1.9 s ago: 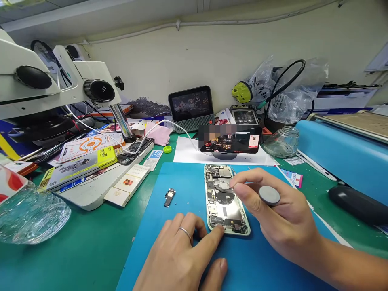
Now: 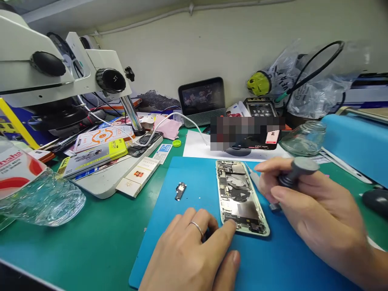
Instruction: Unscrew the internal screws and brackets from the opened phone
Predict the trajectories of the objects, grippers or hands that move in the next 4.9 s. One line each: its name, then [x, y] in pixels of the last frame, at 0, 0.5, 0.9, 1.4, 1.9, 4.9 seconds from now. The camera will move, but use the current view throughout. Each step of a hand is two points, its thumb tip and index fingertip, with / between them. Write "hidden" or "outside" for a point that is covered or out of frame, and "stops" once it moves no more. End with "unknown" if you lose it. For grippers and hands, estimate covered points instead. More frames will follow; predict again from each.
small black and silver phone component: [181, 191] [181, 191] [180, 190] [181, 194] [207, 197] hidden
gray precision screwdriver with Y-marked cap: [290, 179] [294, 216] [291, 223] [288, 223] [288, 224] [319, 212]
left hand: [216, 239]/[234, 225] [177, 206]/[190, 182] [177, 208]/[191, 188] [175, 206]/[189, 194] [189, 222]/[211, 196] unknown
right hand: [238, 205]/[240, 177] [253, 200]/[234, 192] [260, 204]/[235, 200] [255, 209]/[236, 205] [247, 203]/[231, 192] [294, 192]/[268, 191]

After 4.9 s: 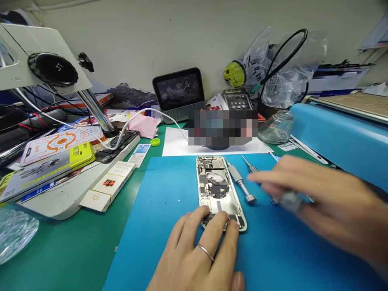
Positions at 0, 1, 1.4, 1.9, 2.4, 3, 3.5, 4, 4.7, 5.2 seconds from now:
gray precision screwdriver with Y-marked cap: [287, 200] [335, 156] [347, 162] [279, 181] [262, 178] [254, 186] [250, 182] [246, 177] stops
gray precision screwdriver with knurled grip: [239, 180] [239, 180] [239, 180] [239, 180] [239, 180] [239, 180] [239, 178] hidden hidden [187, 177]
right hand: [266, 182]/[243, 184] [382, 143]/[320, 177] [289, 149]/[343, 194] [272, 174]/[239, 180] [265, 173]/[235, 183] [257, 181]/[241, 195] [248, 195]/[238, 199] unknown

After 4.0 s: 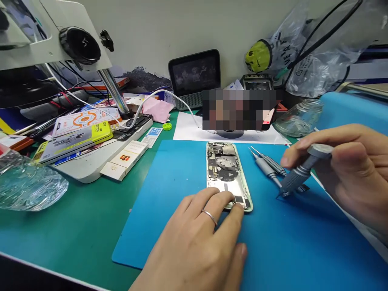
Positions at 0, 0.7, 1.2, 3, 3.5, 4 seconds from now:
gray precision screwdriver with knurled grip: hidden hidden [201, 155] [293, 177] [288, 179] [286, 180]
left hand: [239, 232]/[245, 207] [278, 250]/[248, 210] [247, 213]/[242, 192] [213, 203]/[233, 209] [209, 205]/[232, 217] [211, 201]/[231, 213]

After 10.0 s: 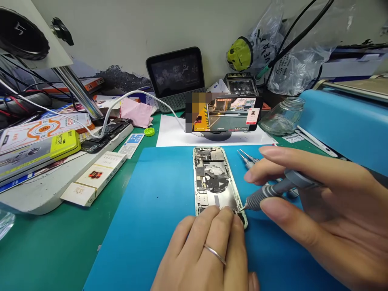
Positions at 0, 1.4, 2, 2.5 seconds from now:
gray precision screwdriver with knurled grip: [273, 189] [275, 189] [286, 186] [280, 182]
left hand: [241, 252]/[240, 213] [251, 257]/[241, 214] [249, 257]/[241, 213] [232, 241]/[240, 211]
right hand: [260, 189]/[264, 141] [259, 191]/[252, 147] [233, 196]/[246, 129] [257, 182]/[279, 130]

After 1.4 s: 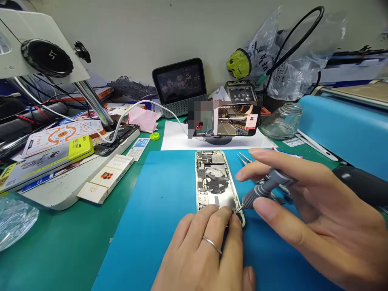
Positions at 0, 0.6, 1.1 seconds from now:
gray precision screwdriver with knurled grip: [264, 188] [272, 186] [269, 182]
left hand: [245, 250]/[239, 214] [244, 252]/[240, 214] [229, 238]/[238, 211]
right hand: [253, 191]/[242, 152] [228, 195]/[239, 136] [252, 184]/[264, 138]

